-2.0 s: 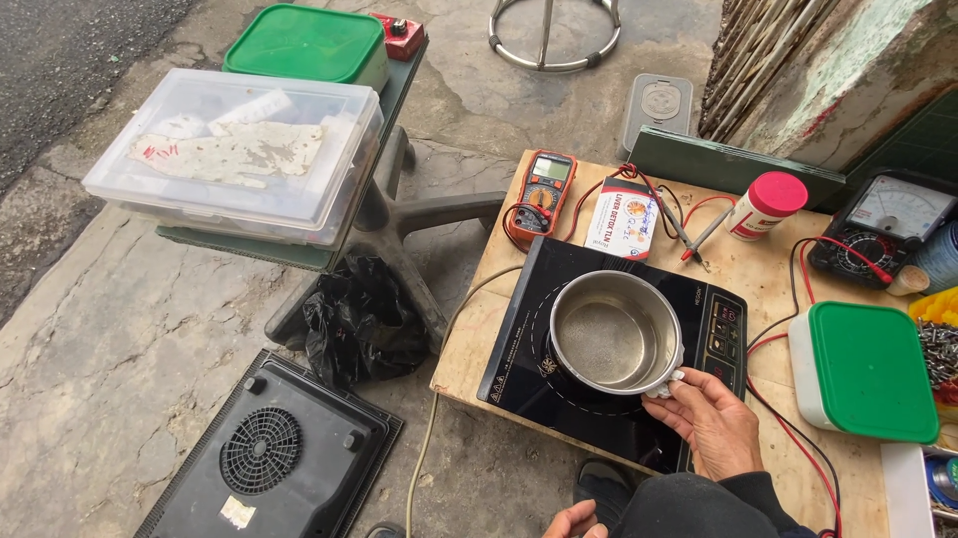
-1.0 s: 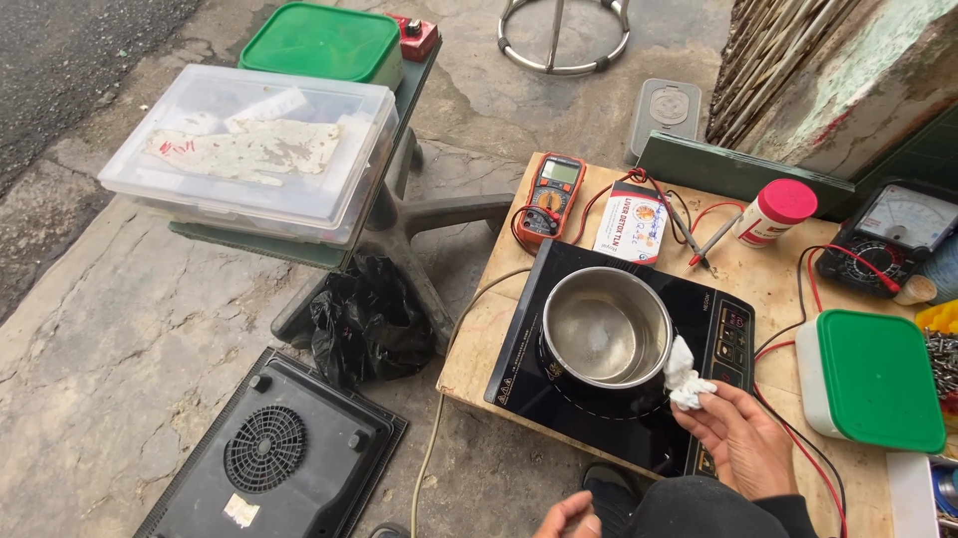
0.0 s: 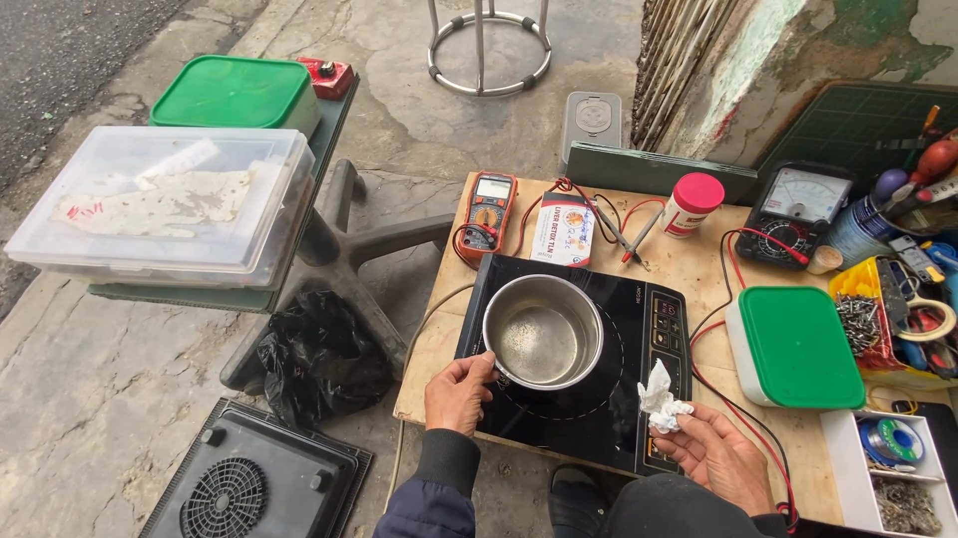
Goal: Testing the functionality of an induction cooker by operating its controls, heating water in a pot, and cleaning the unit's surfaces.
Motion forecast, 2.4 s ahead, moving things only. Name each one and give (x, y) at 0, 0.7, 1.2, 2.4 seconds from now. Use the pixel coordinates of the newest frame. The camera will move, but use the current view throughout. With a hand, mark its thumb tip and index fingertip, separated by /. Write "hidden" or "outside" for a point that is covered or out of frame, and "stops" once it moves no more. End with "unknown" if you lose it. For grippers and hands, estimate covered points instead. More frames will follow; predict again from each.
crumpled white tissue: (660, 400) (670, 409) (669, 409) (572, 467)
left hand: (490, 352)/(491, 366) (512, 372)/(511, 387) (516, 377)/(517, 391) (592, 482)/(585, 482)
right hand: (680, 418)/(679, 408) (691, 431)/(692, 418) (690, 433)/(692, 419) (592, 475)/(578, 463)

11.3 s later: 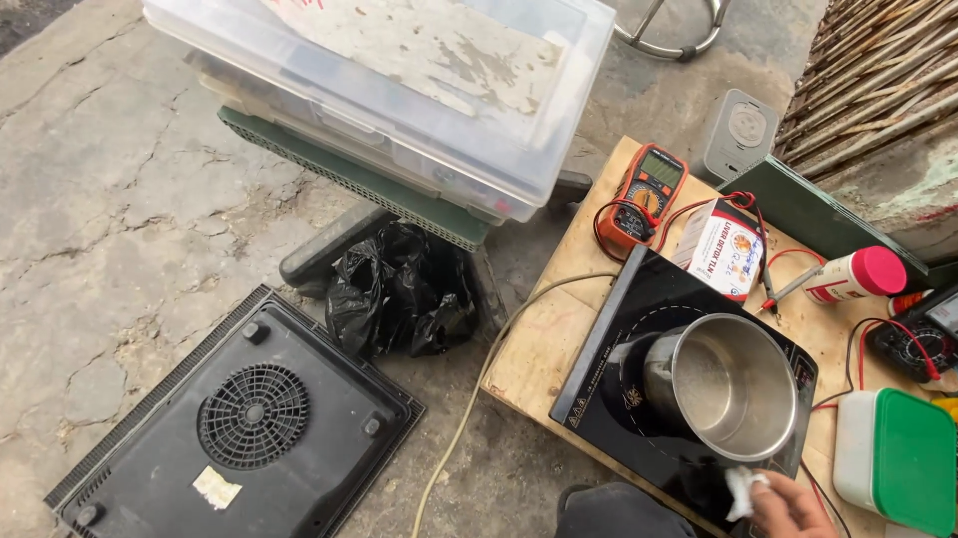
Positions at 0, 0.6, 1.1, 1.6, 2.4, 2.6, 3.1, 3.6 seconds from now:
small stainless steel pot: (724, 387) (724, 387) (719, 380) (723, 382) (712, 373) (711, 379) (710, 365) (710, 361)
crumpled white tissue: (742, 492) (768, 468) (756, 448) (733, 452) (764, 422) (770, 418) (778, 349) (775, 332)
right hand: (752, 484)/(756, 473) (793, 457)/(803, 450) (788, 436)/(782, 430) (767, 425)/(775, 422) (774, 399)/(773, 379) (777, 394)/(774, 371) (772, 355)/(766, 332) (767, 336)/(759, 316)

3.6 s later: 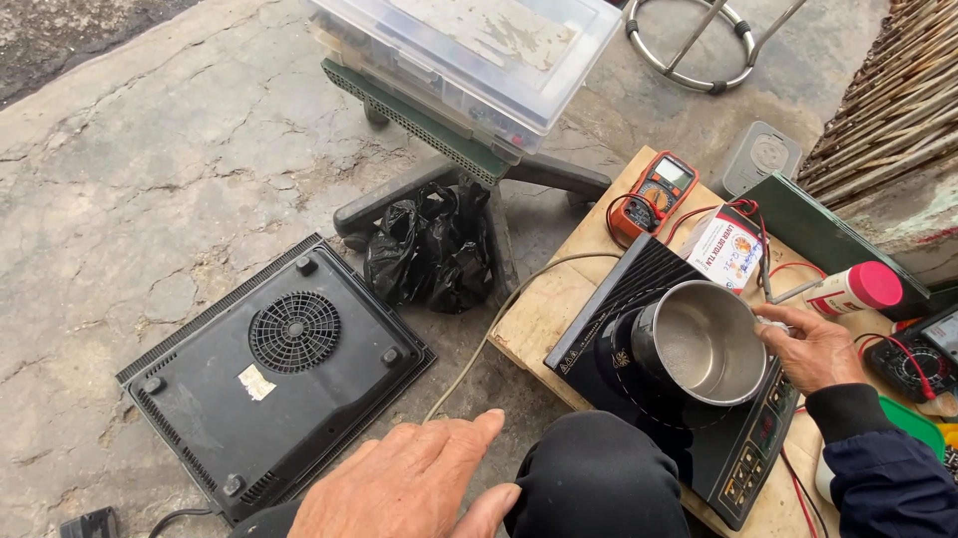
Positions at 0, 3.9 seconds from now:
small stainless steel pot: (702, 344) (666, 339)
crumpled white tissue: (768, 327) (682, 450)
right hand: (759, 329)/(755, 312) (679, 472)/(684, 450)

